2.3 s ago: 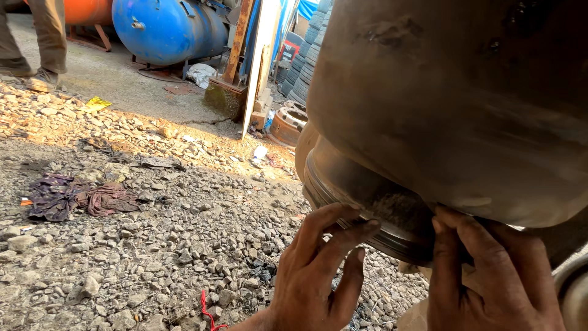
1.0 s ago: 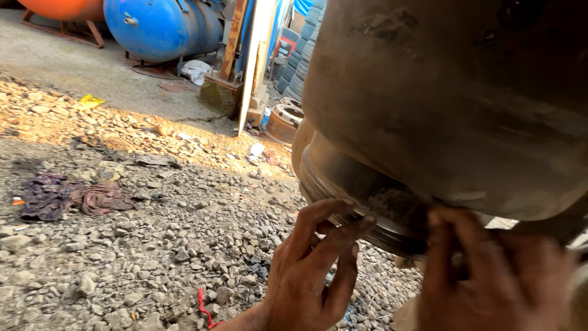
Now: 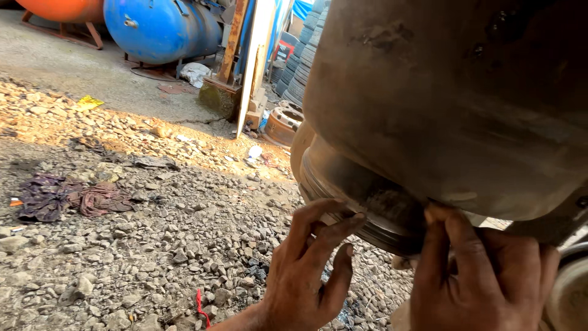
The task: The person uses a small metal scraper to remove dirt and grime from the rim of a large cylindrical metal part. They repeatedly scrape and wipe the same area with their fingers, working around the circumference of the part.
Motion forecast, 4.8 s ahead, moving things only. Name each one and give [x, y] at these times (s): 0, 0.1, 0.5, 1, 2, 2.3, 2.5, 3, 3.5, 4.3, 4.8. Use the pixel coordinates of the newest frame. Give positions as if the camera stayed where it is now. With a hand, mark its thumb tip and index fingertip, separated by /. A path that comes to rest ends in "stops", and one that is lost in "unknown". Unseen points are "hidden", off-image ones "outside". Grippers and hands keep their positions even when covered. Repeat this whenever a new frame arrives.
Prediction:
small flat metal scraper blade: [422, 202] [392, 208] [374, 214] [380, 212] [377, 191] [397, 208] [386, 206] [389, 220] hidden hidden [405, 225]
left hand: [345, 249]/[357, 218] [346, 248]/[355, 216] [348, 251]/[352, 215] [348, 251]/[351, 213] [345, 249]/[350, 214] [342, 249]/[348, 214] stops
right hand: [430, 233]/[431, 222] [416, 232]/[422, 225] [402, 246]/[405, 230] [407, 227]/[412, 211] [394, 223]/[392, 205] [406, 231]/[407, 206] [412, 227]/[418, 211] [424, 251]/[427, 239] [464, 233]/[474, 228] [477, 229]/[469, 232] [431, 233]/[444, 229]

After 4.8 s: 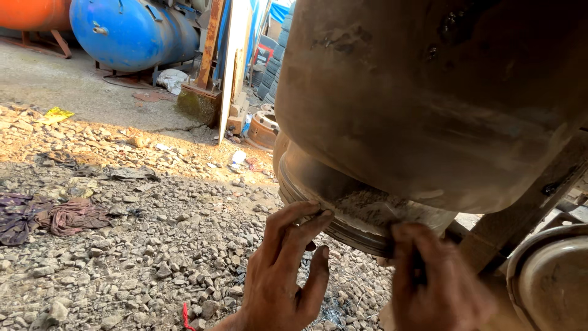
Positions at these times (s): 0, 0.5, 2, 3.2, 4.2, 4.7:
small flat metal scraper blade: [387, 223] hidden hidden [540, 255] [380, 208] [361, 205]
left hand: [323, 249]/[325, 217] [323, 250]/[327, 218] [341, 267]/[349, 231] [410, 292]/[413, 261] [340, 200]/[333, 208] [355, 227]/[345, 225]
right hand: [412, 230]/[424, 225] [414, 242]/[419, 234] [436, 241]/[445, 239] [551, 275]/[558, 257] [395, 232]/[404, 222] [361, 247]/[367, 219]

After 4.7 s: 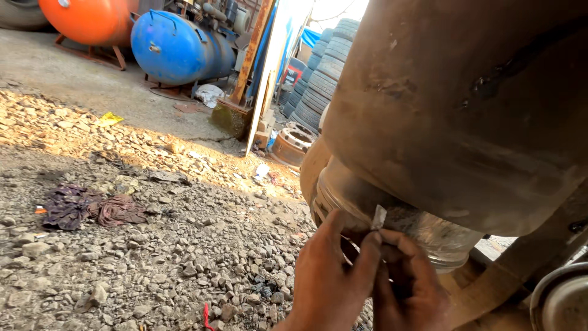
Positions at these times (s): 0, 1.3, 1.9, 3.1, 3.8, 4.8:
left hand: [372, 237]/[363, 235] [367, 262]/[372, 221] [375, 251]/[382, 206] [372, 245]/[380, 204] [377, 250]/[384, 205] [361, 239]/[370, 201]
right hand: [376, 257]/[384, 232] [417, 248]/[468, 222] [417, 249]/[468, 222] [411, 247]/[464, 220] stops

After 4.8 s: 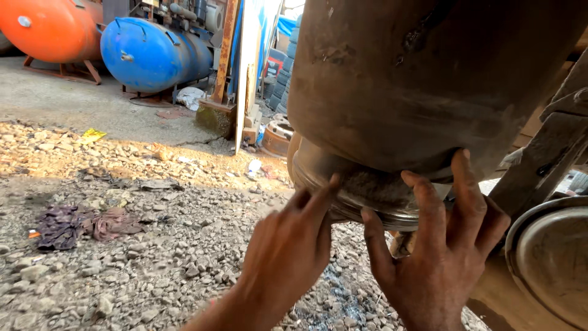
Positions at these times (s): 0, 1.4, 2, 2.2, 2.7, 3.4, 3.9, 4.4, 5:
small flat metal scraper blade: hidden hidden [339, 166] [330, 187] hidden hidden hidden hidden hidden
left hand: [329, 212]/[334, 175] [324, 202]/[333, 169] [325, 202]/[331, 166] [317, 216]/[324, 182] [332, 215]/[334, 173] [347, 210]/[338, 156] [348, 205]/[336, 149] [339, 206]/[334, 163] [342, 202]/[328, 142]
right hand: [371, 210]/[414, 177] [370, 211]/[420, 183] [369, 210]/[420, 183] [366, 214]/[414, 187] [379, 219]/[419, 177] [366, 220]/[409, 181] [370, 211]/[386, 202] [377, 233]/[395, 200] [374, 229]/[398, 206]

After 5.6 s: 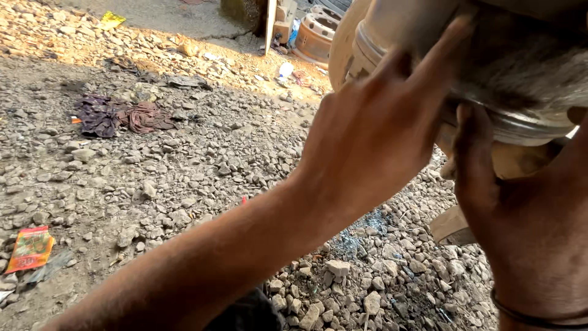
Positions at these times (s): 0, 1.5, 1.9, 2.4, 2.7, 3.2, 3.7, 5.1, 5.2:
small flat metal scraper blade: hidden hidden [398, 80] [413, 82] [402, 95] [392, 85] [389, 71] [394, 111] [393, 110]
left hand: [439, 115]/[447, 32] [416, 108]/[441, 53] [381, 105]/[383, 82] [378, 121]/[398, 92] [383, 131]/[395, 100] [374, 112]/[385, 88] [380, 98]/[390, 84] [375, 140]/[386, 121] [377, 141]/[382, 116]
right hand: [472, 134]/[552, 100] [462, 143]/[540, 101] [458, 144]/[525, 103] [460, 144]/[520, 103] [456, 143]/[517, 109] [459, 141]/[524, 113] [456, 141]/[526, 106] [407, 146]/[417, 132] [393, 146]/[400, 127]

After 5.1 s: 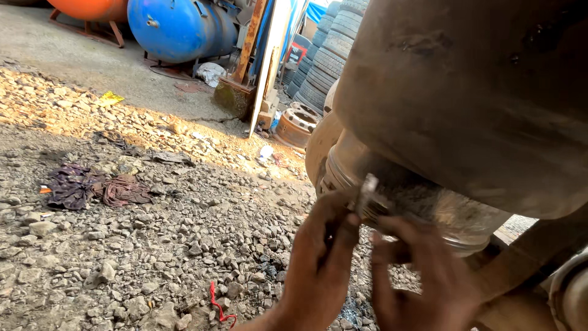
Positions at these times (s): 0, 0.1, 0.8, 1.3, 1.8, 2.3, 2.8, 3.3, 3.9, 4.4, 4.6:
small flat metal scraper blade: [366, 194] [365, 195] [409, 177] [379, 172] [373, 176] [370, 152] [364, 156] [372, 151] [385, 156] [396, 166] [385, 168]
left hand: [347, 223]/[358, 203] [348, 225]/[354, 200] [334, 230]/[332, 204] [363, 254]/[352, 190] [350, 257]/[343, 197] [337, 252]/[332, 193] [335, 252]/[332, 194] [340, 258]/[337, 197] stops
right hand: [378, 236]/[388, 222] [365, 233]/[372, 213] [422, 208]/[436, 191] [401, 207]/[395, 181] [399, 214]/[390, 184] [387, 190]/[376, 170] [388, 199]/[379, 171] [398, 197]/[382, 170] [398, 219]/[386, 172] [414, 209]/[402, 181] [420, 210]/[403, 182]

